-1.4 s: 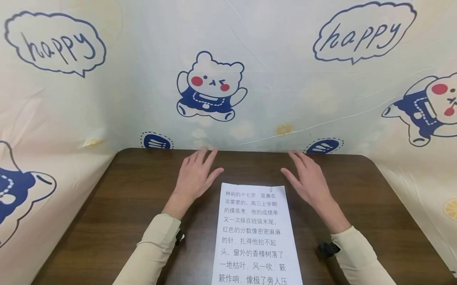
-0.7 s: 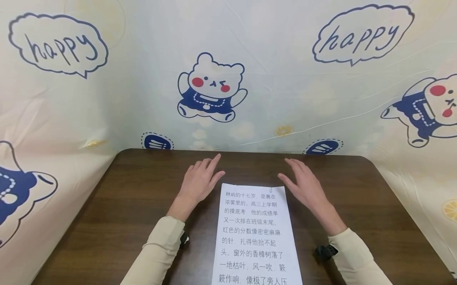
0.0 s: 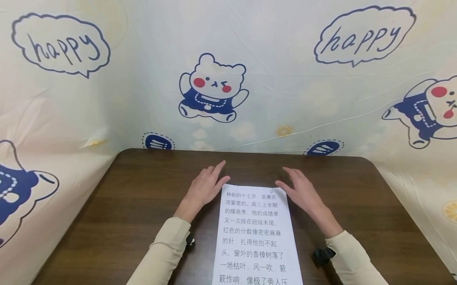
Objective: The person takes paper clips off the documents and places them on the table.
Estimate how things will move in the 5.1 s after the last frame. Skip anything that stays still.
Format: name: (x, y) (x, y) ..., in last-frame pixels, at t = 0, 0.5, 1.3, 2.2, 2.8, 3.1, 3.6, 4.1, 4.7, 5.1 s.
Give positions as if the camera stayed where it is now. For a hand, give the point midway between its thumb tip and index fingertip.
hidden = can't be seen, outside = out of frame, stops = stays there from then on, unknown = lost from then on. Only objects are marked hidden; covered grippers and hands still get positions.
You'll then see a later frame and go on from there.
stack of printed white paper: (256, 235) (256, 235) (254, 235) (253, 230) (252, 227) stops
green paper clip: (271, 191) (271, 191) (271, 191) (272, 182) (273, 176) (274, 171) (275, 172) (276, 173) stops
right hand: (274, 176) (273, 179) (270, 185) (271, 183) (273, 176) (275, 172) (277, 172) (277, 172) (269, 173) (264, 177)

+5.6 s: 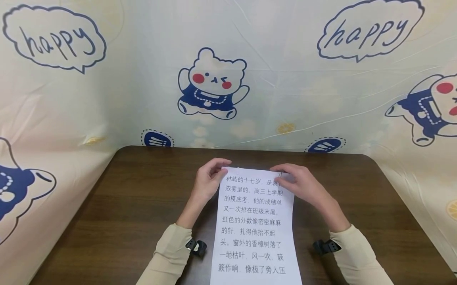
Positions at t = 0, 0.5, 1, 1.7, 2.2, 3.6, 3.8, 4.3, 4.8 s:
right hand: (267, 177) (267, 178) (268, 178) (269, 175) (269, 176) (270, 174) (271, 173) (271, 171) (272, 169)

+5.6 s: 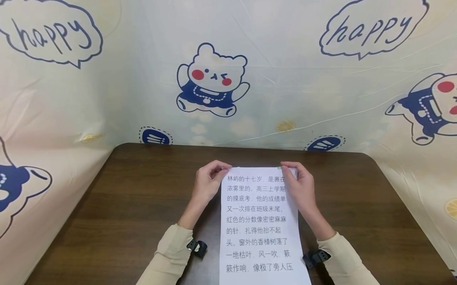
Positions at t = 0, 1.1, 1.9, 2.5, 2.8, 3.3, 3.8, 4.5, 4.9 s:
stack of printed white paper: (259, 226) (249, 229) stops
green paper clip: (280, 167) (291, 166) (309, 169) (311, 179) (309, 187) (306, 193) stops
right hand: (276, 165) (289, 164) (301, 170) (304, 180) (300, 187) (298, 193) stops

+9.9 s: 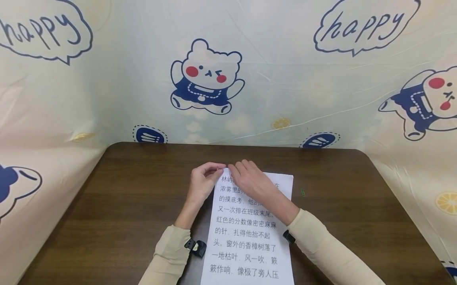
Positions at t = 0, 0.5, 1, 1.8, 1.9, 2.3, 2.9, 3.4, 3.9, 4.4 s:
white paper clip: hidden hidden hidden hidden hidden hidden hidden hidden (237, 166) (249, 161)
right hand: (227, 173) (228, 172) (228, 173) (225, 169) (225, 168) (227, 167) (228, 167) (229, 165) (230, 162) (242, 159)

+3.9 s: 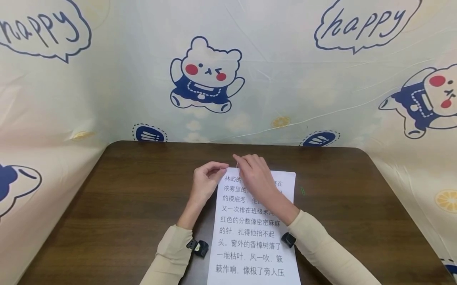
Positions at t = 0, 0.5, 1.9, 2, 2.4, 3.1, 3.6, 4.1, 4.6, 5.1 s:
white paper clip: (237, 165) (250, 160) (296, 156) (297, 157) (303, 163) (310, 179) (309, 188) stops
right hand: (230, 161) (242, 158) (291, 153) (292, 155) (298, 161) (306, 175) (304, 184) (304, 186) (307, 177) (307, 166)

